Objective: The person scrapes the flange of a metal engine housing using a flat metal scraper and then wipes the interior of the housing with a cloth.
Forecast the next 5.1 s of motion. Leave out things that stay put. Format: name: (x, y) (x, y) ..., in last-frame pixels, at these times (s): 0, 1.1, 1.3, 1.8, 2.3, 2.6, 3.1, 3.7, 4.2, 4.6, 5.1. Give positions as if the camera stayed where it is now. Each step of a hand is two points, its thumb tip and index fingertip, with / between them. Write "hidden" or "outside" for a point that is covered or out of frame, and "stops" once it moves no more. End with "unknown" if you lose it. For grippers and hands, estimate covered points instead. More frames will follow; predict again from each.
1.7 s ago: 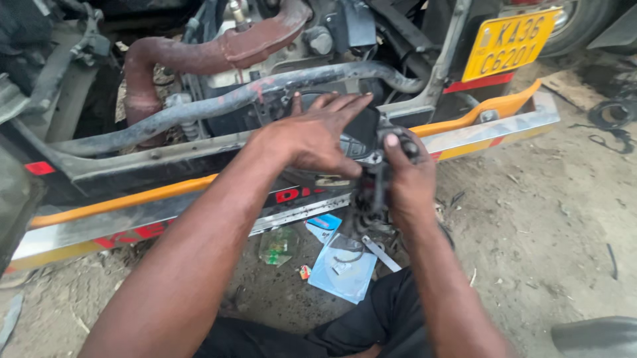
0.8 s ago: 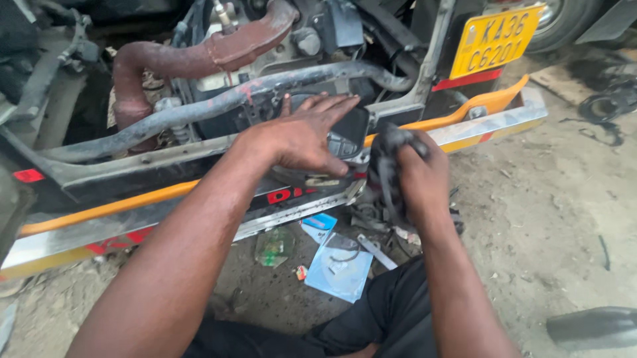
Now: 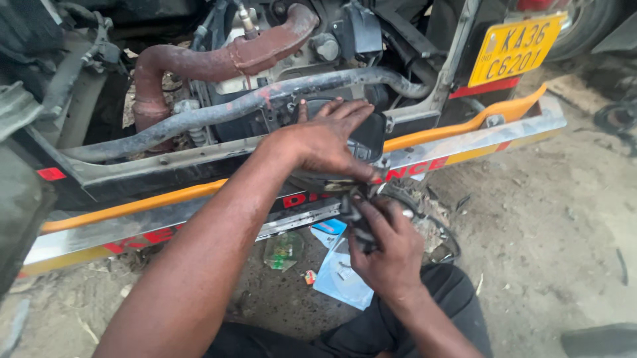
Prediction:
flat metal scraper blade: hidden hidden hidden hidden (407, 174) (368, 198) (362, 196) (365, 199) (351, 194) (364, 187) (354, 195)
black and grey patterned cloth: (364, 217) (343, 303) stops
left hand: (370, 186)/(367, 103) (388, 154)/(368, 106) (380, 139)/(371, 102) (381, 135)/(373, 104) (377, 135)/(369, 103) (384, 153)/(369, 102) (382, 152)/(367, 102) (367, 162)/(375, 109) (349, 160)/(368, 114) stops
right hand: (349, 227)/(356, 196) (363, 253)/(369, 250) (379, 251)/(381, 248) (397, 277)/(392, 265) (403, 173)/(397, 166) (377, 187)/(381, 169) (368, 188)/(386, 169) (372, 191)/(383, 172) (359, 185)/(381, 165) (365, 181)/(378, 160) (356, 186)/(372, 163)

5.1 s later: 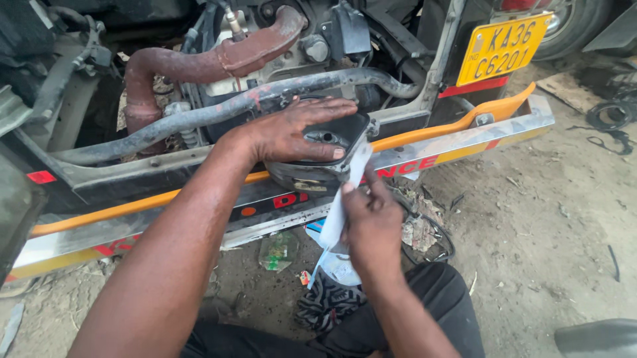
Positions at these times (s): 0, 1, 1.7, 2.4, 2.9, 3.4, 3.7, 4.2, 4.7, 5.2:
flat metal scraper blade: (345, 195) (358, 169) (430, 157) (409, 146) (410, 145) (414, 152) (411, 163) (412, 159) (407, 160) (407, 151)
left hand: (339, 160)/(356, 109) (333, 172)/(353, 112) (334, 160)/(353, 112) stops
right hand: (346, 186)/(362, 163) (357, 166)/(381, 147) (403, 158)/(408, 148) (376, 150)/(372, 146) (373, 150)/(373, 143) (365, 159)/(368, 153) (366, 163)/(368, 157) (370, 159)/(369, 155) stops

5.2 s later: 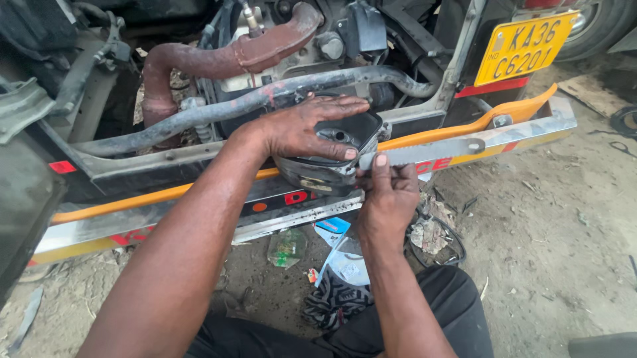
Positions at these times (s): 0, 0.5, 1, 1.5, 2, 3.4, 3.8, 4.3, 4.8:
metal engine housing: (329, 145) (329, 148) (328, 147) (324, 151) (324, 151) (322, 153) (320, 152) stops
flat metal scraper blade: (422, 153) (433, 155) (426, 155) (435, 170) (421, 164) (432, 159) (429, 149) (430, 153) (411, 156)
left hand: (348, 162)/(366, 106) (344, 163)/(366, 112) (344, 161)/(364, 112) (364, 174)/(367, 117) (363, 174)/(370, 113) (363, 173)/(368, 114) (363, 174)/(371, 117) (361, 174)/(372, 116) (356, 172)/(370, 118)
right hand: (380, 157)/(378, 155) (393, 151)/(389, 152) (389, 156)/(385, 155) (395, 152)/(400, 146) (389, 145)/(394, 137) (394, 141)/(397, 135) (387, 140)/(389, 133) (387, 142)/(387, 136) (371, 143)/(372, 141)

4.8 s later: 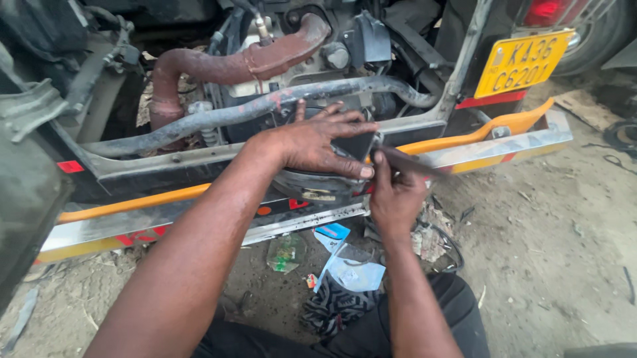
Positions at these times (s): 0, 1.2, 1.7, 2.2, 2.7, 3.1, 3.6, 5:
metal engine housing: (322, 157) (310, 154) stops
flat metal scraper blade: (415, 165) (405, 173) (404, 160) (401, 159) (408, 164) (410, 162) (402, 161) (394, 170)
left hand: (362, 180)/(375, 126) (346, 188)/(380, 147) stops
right hand: (376, 151)/(377, 149) (391, 176)/(389, 173) (395, 172)/(390, 169) (390, 171)/(387, 167) (390, 167)/(386, 165) (389, 170)/(385, 167) (391, 170)/(388, 168) (381, 174)/(382, 167)

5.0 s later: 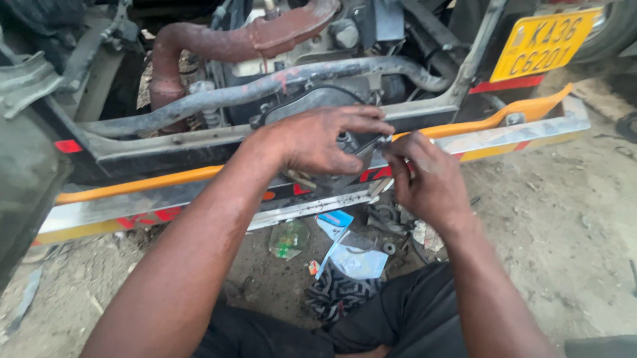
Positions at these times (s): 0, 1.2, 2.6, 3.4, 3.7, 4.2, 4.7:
flat metal scraper blade: (410, 154) (428, 169) (437, 184) (439, 178) (406, 224) (468, 224) (482, 185)
left hand: (356, 173)/(392, 131) (358, 171)/(394, 131) (372, 181)/(394, 131) (370, 180)/(394, 134) (362, 179)/(396, 134) (334, 188)/(379, 137) (365, 161)/(349, 156)
right hand: (396, 158)/(398, 150) (392, 152)/(400, 147) (397, 154)/(408, 153) (395, 154)/(405, 154) (409, 247)/(403, 223) (426, 242)/(412, 230) (430, 177)/(423, 169)

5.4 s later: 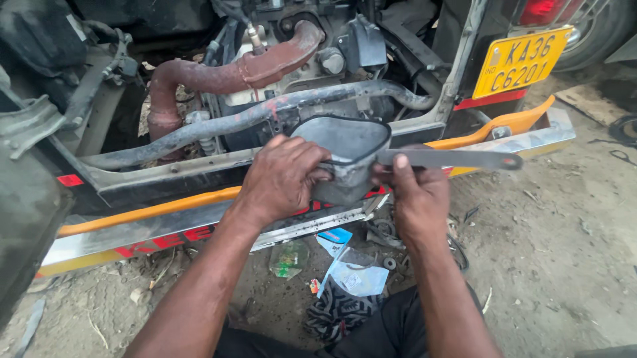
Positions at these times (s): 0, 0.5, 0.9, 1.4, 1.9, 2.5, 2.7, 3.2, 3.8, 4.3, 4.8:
metal engine housing: (340, 157) (324, 155) (321, 153) (322, 152) (323, 153) (325, 150) (325, 151) (323, 151) (325, 153) stops
flat metal scraper blade: (450, 159) (429, 147) (428, 142) (437, 134) (432, 106) (428, 96) (430, 95) (431, 101) (447, 119) stops
left hand: (327, 176)/(321, 161) (346, 183)/(333, 149) (347, 188)/(330, 152) (351, 187)/(332, 152) (349, 189)/(332, 154) (348, 187)/(333, 150) stops
right hand: (399, 159)/(395, 156) (382, 144)/(378, 144) (381, 144)/(380, 142) (388, 131)/(384, 135) (391, 120)/(386, 119) (387, 121)/(383, 122) (381, 126)/(380, 127) (381, 122)/(379, 127) (391, 129)/(391, 131) (398, 121)/(392, 128) (397, 112)/(399, 107)

